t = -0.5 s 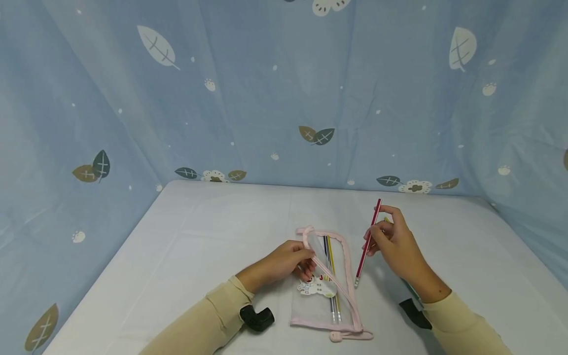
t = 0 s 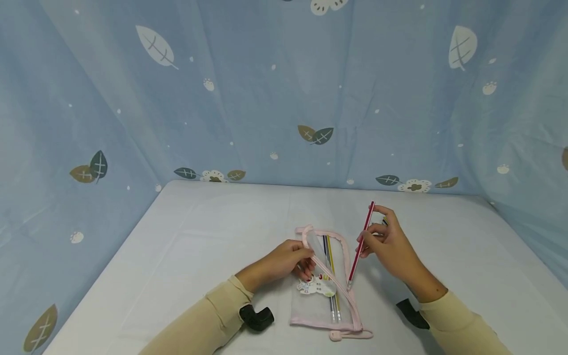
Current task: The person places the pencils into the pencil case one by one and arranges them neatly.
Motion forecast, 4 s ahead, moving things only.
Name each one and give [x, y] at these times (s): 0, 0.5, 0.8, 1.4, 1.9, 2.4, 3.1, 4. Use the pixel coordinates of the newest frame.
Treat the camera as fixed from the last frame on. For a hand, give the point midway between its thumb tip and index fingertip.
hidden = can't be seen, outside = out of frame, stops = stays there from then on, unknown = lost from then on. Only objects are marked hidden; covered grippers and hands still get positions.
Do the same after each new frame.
red striped pencil: [360, 246] [354, 253] [352, 256] [349, 262] [347, 268] [346, 268] [338, 273] [336, 277]
right hand: [367, 220] [357, 225] [353, 229] [348, 235] [346, 239] [344, 240] [334, 245] [328, 249]

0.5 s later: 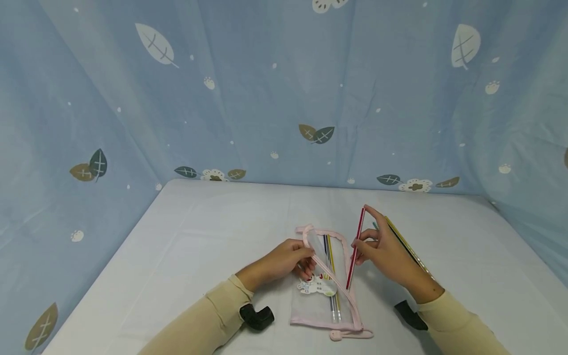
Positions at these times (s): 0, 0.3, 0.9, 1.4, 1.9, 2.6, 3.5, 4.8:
red striped pencil: [355, 252] [352, 256] [349, 262] [347, 268] [347, 268] [339, 273] [337, 277] [336, 278]
right hand: [358, 224] [354, 228] [349, 235] [347, 239] [345, 240] [335, 245] [329, 249] [340, 248]

